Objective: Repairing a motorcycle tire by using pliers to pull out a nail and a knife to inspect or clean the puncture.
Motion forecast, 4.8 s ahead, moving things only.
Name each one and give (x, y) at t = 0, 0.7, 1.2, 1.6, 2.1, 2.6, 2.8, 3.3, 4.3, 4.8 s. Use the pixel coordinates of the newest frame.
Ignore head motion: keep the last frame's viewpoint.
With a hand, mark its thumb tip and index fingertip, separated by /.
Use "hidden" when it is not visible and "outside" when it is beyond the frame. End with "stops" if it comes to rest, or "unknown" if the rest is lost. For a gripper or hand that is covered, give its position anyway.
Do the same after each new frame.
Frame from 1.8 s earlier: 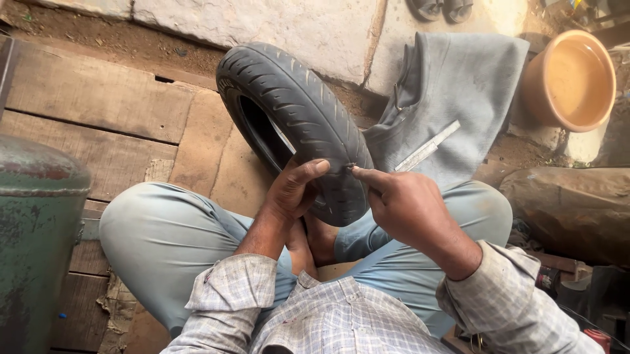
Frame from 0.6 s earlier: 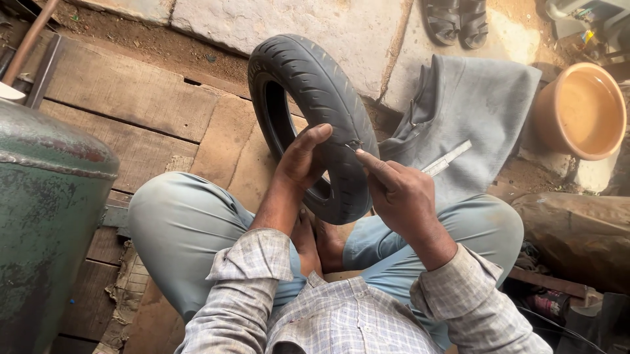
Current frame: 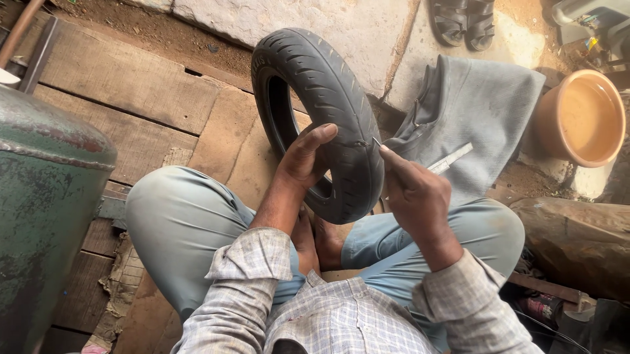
thin metal pick tool: (378, 144) (365, 150) (363, 150) (365, 149) (368, 144) (369, 146) (369, 146) (370, 152) (360, 153) (367, 150)
left hand: (330, 128)/(351, 119) (331, 127)/(351, 121) (332, 128)/(352, 121) (331, 129)/(351, 121) (338, 129)/(355, 124) (348, 136)/(358, 127) (347, 137)/(357, 127) (336, 136)/(356, 126) (329, 127)/(352, 124) (333, 128)/(353, 122)
right hand: (387, 165)/(382, 148) (376, 174)/(368, 155) (373, 175)/(365, 156) (374, 172)/(369, 153) (379, 163)/(372, 146) (381, 166)/(372, 149) (381, 163)/(372, 150) (376, 171)/(379, 159) (375, 177)/(366, 159) (376, 172)/(371, 155)

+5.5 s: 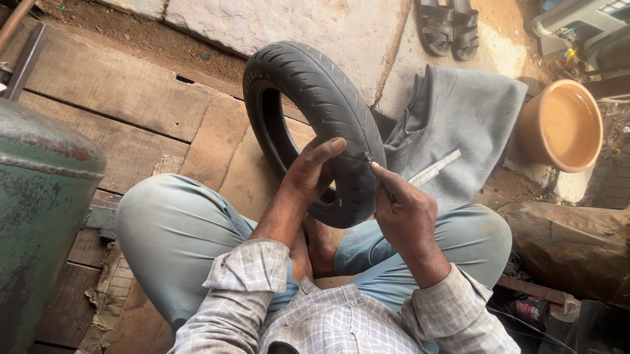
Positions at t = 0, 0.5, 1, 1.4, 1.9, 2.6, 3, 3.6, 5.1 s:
thin metal pick tool: (370, 160) (372, 158) (373, 162) (376, 170) (349, 158) (343, 159) (347, 160) (355, 170) (352, 174)
left hand: (338, 142)/(354, 135) (348, 148)/(357, 141) (348, 148)/(361, 141) (324, 136)/(344, 130) (304, 126)/(323, 120) (308, 129)/(328, 127) (313, 139)/(330, 130) (325, 151)/(344, 146) (317, 148)/(336, 146)
right hand: (376, 181)/(373, 164) (380, 174)/(374, 160) (381, 178)/(376, 163) (388, 190)/(383, 172) (354, 185)/(354, 162) (347, 186)/(345, 163) (356, 181)/(351, 162) (370, 192)/(360, 174) (358, 201)/(355, 181)

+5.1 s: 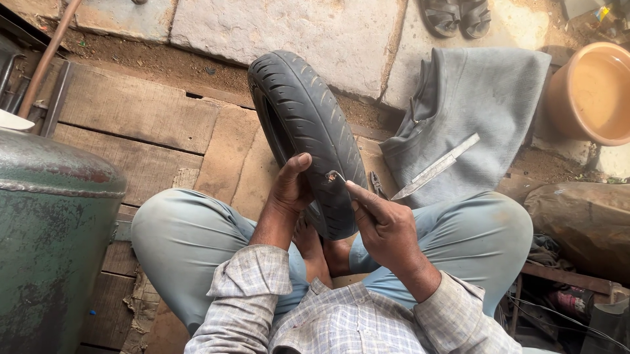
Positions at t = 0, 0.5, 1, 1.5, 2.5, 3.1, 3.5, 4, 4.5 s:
thin metal pick tool: (343, 178) (341, 179) (344, 177) (342, 176) (340, 177) (338, 175) (350, 172) (323, 170) (324, 166)
left hand: (306, 156)/(329, 150) (305, 156)/(329, 152) (306, 156)/(330, 152) (307, 156)/(332, 151) (315, 162)/(335, 151) (308, 153)/(329, 143) (297, 143)/(318, 137) stops
right hand: (352, 204)/(346, 185) (351, 204)/(346, 185) (353, 205)/(348, 184) (355, 201)/(346, 179) (361, 182)/(346, 180) (346, 182)/(341, 174) (371, 177)/(362, 170) (346, 184)/(332, 171) (347, 177)/(334, 166)

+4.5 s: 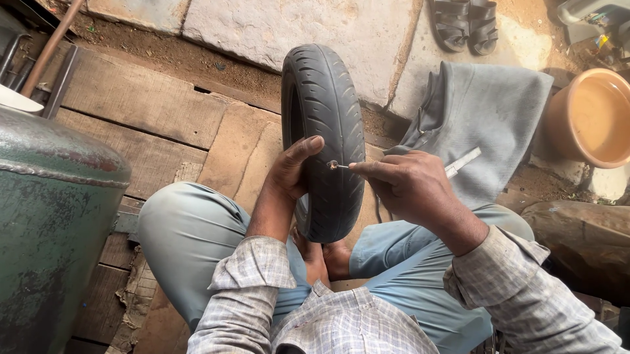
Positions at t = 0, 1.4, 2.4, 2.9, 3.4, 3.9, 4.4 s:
black motorcycle tire: (324, 141) (328, 141) (326, 142) (325, 139) (340, 123) (332, 127) (345, 135)
thin metal pick tool: (344, 167) (352, 174) (348, 168) (383, 146) (402, 113) (410, 121) hidden
left hand: (316, 139)/(338, 136) (322, 141)/(344, 141) (326, 144)/(345, 141) (328, 131)/(339, 118) (308, 106)/(294, 94) (298, 151)/(280, 74) (311, 164)/(293, 94)
right hand: (366, 179)/(354, 167) (371, 193)/(361, 179) (369, 183)/(357, 170) (384, 165)/(385, 159) (406, 119)/(403, 117) (407, 125)/(404, 125) (416, 122)/(413, 119)

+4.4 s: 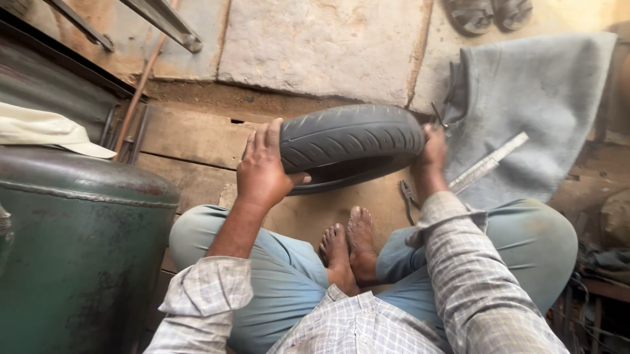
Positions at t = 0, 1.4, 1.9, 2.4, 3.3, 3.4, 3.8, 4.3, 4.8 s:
black motorcycle tire: (346, 148) (263, 123) (265, 127) (289, 120) (345, 143) (352, 150) (346, 163) (315, 156) (316, 152)
thin metal pick tool: hidden (217, 95) (209, 78) (283, 73) (424, 105) (423, 114) (403, 160) (378, 153) (356, 175)
left hand: (307, 179)/(277, 117) (217, 146)/(213, 142) (220, 149)/(205, 154) (239, 146)/(212, 148) (322, 195)/(300, 156) (333, 206)/(334, 171) (349, 159)/(354, 155) (298, 142)/(318, 129) (314, 145)/(329, 131)
right hand: (429, 126)/(426, 123) (236, 101)/(234, 93) (229, 84)/(228, 81) (293, 77)/(292, 73) (419, 109)/(414, 105) (418, 121)/(412, 114) (419, 135)/(414, 122) (385, 167)/(384, 158) (361, 181)/(367, 177)

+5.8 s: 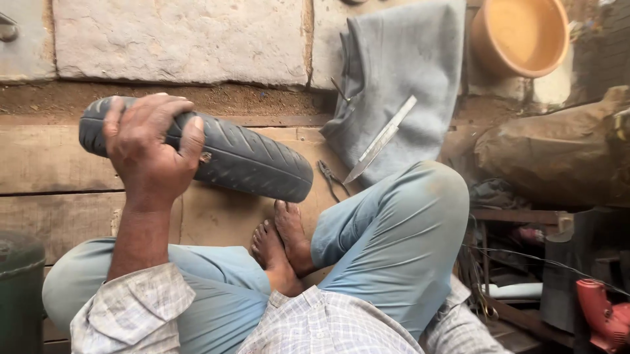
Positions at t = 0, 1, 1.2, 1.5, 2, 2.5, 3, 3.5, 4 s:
black motorcycle tire: (197, 149) (165, 174) (170, 173) (184, 178) (177, 189) (188, 184) stops
long steel knife: (381, 140) (430, 88) (404, 117) (343, 183) (268, 193) (225, 184) (219, 187) (218, 190) (216, 199)
left hand: (193, 122)/(185, 112) (175, 153)/(166, 137) (177, 136)/(171, 121) (194, 132)/(189, 123) (153, 146)/(151, 140) (166, 151)/(160, 143) (161, 153)/(156, 150) (162, 152)/(157, 148) (168, 151)/(163, 148)
right hand: (452, 196)/(462, 196) (440, 86)/(433, 86) unknown

